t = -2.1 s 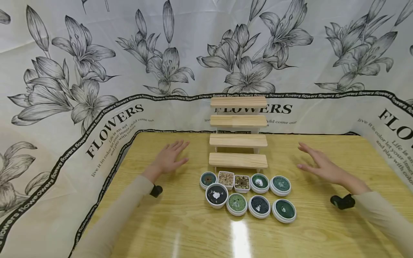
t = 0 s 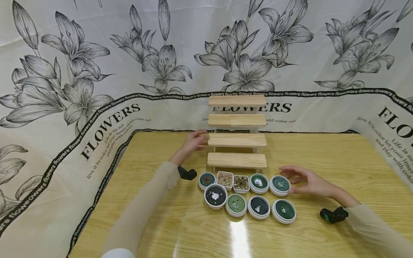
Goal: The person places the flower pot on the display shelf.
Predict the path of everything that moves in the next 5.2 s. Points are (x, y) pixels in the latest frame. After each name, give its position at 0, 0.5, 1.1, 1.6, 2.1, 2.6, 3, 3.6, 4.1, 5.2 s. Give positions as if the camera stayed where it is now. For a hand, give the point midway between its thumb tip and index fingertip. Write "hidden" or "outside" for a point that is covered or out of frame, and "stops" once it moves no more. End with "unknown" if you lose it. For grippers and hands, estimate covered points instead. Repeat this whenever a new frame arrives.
round white pot with teal filling: (280, 186) (280, 186) (279, 185) (279, 185) (280, 184) (281, 177) (279, 173) (273, 163) (263, 153) (236, 127)
right hand: (289, 178) (288, 180) (285, 183) (285, 183) (285, 182) (286, 176) (284, 171) (278, 161) (268, 152) (242, 127)

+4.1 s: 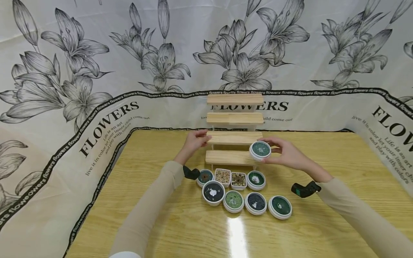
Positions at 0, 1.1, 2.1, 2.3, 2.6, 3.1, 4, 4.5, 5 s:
round white pot with teal filling: (260, 150) (234, 125) (226, 103) (224, 98) (221, 96) stops
right hand: (265, 149) (240, 125) (230, 103) (229, 99) (226, 96) (227, 92) (228, 92) (231, 92) (238, 96)

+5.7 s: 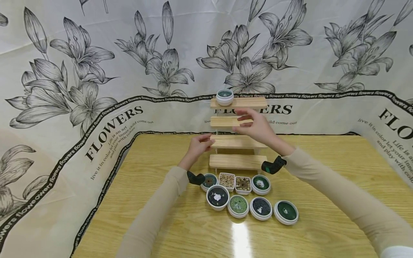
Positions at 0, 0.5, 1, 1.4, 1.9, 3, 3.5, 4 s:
right hand: (240, 119) (246, 133) (257, 147) (269, 157) (280, 169) (288, 194) (291, 202) (291, 208)

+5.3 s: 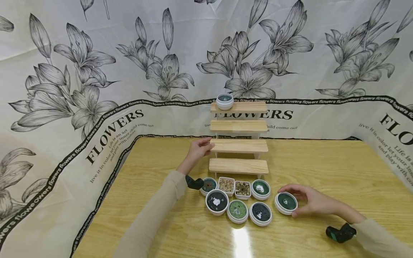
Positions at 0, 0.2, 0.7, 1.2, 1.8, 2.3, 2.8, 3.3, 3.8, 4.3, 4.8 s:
round white pot with dark green filling: (286, 203) (286, 202) (285, 204) (281, 201) (282, 191) (280, 176) (273, 160) (268, 149) (263, 135) (258, 122) (252, 114)
right hand: (290, 200) (291, 199) (290, 201) (286, 198) (286, 189) (285, 174) (278, 160) (272, 148) (268, 134) (263, 122) (256, 114)

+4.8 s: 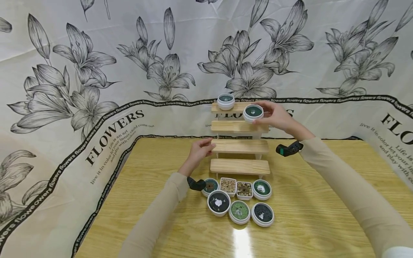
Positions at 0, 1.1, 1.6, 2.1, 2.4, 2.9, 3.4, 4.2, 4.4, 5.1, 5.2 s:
round white pot with dark green filling: (254, 113) (246, 100) (245, 101) (245, 101) stops
right hand: (257, 113) (250, 101) (251, 101) (251, 100) (250, 100) (249, 100) (249, 100) (256, 104) (258, 106) (260, 129) (260, 130)

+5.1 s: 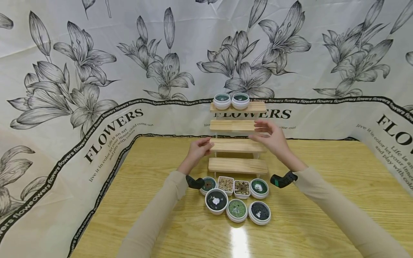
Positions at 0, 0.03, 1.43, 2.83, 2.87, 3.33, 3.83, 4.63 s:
round white pot with green filling and large white patch: (259, 188) (259, 188) (259, 188) (259, 188) (259, 188) (259, 187) (263, 189) (276, 187)
right hand: (258, 128) (258, 129) (276, 175) (266, 188) (266, 188) (265, 188) (270, 188) (282, 186)

